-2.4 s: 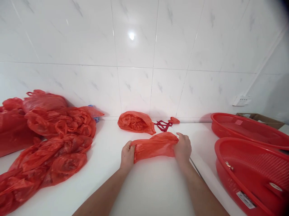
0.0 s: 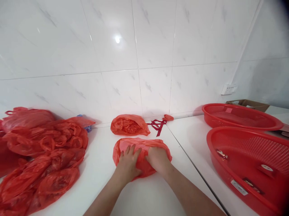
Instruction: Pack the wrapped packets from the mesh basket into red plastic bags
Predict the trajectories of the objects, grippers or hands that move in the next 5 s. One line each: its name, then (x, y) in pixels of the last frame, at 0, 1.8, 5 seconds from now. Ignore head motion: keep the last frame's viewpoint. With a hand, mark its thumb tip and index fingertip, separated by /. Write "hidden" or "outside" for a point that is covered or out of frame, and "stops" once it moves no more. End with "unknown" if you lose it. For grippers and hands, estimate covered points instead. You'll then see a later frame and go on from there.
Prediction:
red plastic bag: (142, 156) (146, 161) (148, 162)
red mesh basket: (251, 168) outside (186, 180)
left hand: (137, 172)/(141, 150) (128, 152)/(129, 152) (128, 154)/(130, 153)
right hand: (149, 155)/(149, 158) (243, 206)/(235, 187) unknown

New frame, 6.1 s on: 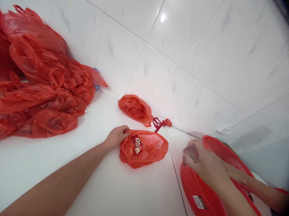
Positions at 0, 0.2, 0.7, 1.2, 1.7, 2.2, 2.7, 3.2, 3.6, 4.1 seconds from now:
red plastic bag: (144, 149) (140, 149) (143, 148) (138, 146) (137, 147) (141, 137) (129, 139) (150, 132) (155, 150) (158, 147)
handful of wrapped packets: hidden (156, 149) (144, 143) (144, 143) (144, 143) hidden hidden hidden hidden hidden
left hand: (129, 133)/(130, 133) (129, 133)/(129, 133) (129, 132)/(130, 131) (126, 122)/(125, 121) (128, 141)/(127, 129) (138, 100)/(135, 92) (145, 101)/(143, 96) (136, 86)/(131, 80) (137, 107)/(134, 94) unknown

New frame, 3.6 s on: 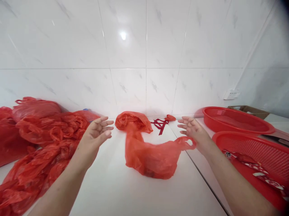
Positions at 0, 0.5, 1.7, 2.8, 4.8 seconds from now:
red plastic bag: (153, 156) (154, 152) (148, 149) (148, 150) (150, 158)
right hand: (186, 127)/(183, 118) (171, 158)/(164, 141) unknown

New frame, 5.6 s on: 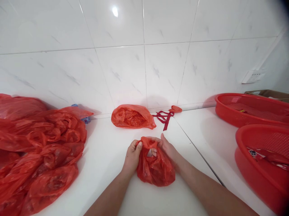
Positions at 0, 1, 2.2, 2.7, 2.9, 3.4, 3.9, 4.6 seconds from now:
red plastic bag: (156, 164) (160, 159) (171, 156) (110, 153) (33, 160) outside stops
red bag stuffed with bags: (133, 117) (133, 117) (133, 117) (133, 117) (133, 117) (133, 117) (135, 118) (140, 129)
left hand: (142, 143)/(143, 148) (150, 154)/(151, 156) (174, 181)/(174, 161) (98, 149)/(105, 150) (23, 165)/(13, 159) (56, 158)/(38, 151) (131, 120)/(135, 115) (128, 130)/(133, 127)
right hand: (158, 138)/(153, 146) (163, 137)/(160, 134) (165, 138)/(162, 136) unknown

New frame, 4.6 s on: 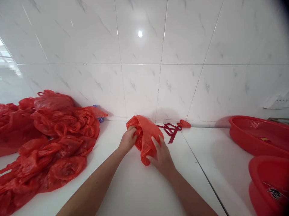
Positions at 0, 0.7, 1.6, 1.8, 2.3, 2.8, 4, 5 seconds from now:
red plastic bag: (135, 131) (157, 171) (145, 160) (150, 158) (155, 159) (153, 168) (161, 168) (160, 168)
red bag stuffed with bags: (147, 136) (146, 127) stops
left hand: (136, 136)/(140, 134) (154, 172)/(148, 172) (127, 151)/(129, 151) (126, 150)/(126, 152) (150, 181)/(150, 178) (147, 169)/(145, 164) (144, 166)/(143, 169) unknown
right hand: (150, 154)/(154, 138) (154, 137)/(158, 128) (170, 162)/(168, 161) (183, 153)/(185, 150) (162, 159)/(160, 163) (158, 170)/(153, 171) (183, 153)/(183, 149) (159, 179)/(157, 159)

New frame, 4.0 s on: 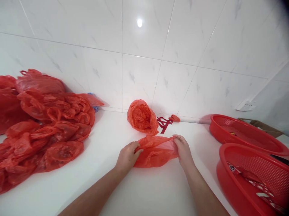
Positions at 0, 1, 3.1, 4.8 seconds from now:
red plastic bag: (155, 151) (153, 152) hidden (147, 154)
red mesh basket: (255, 180) (255, 180) outside (283, 212)
right hand: (174, 139)/(174, 137) (152, 160)/(151, 145) outside unknown

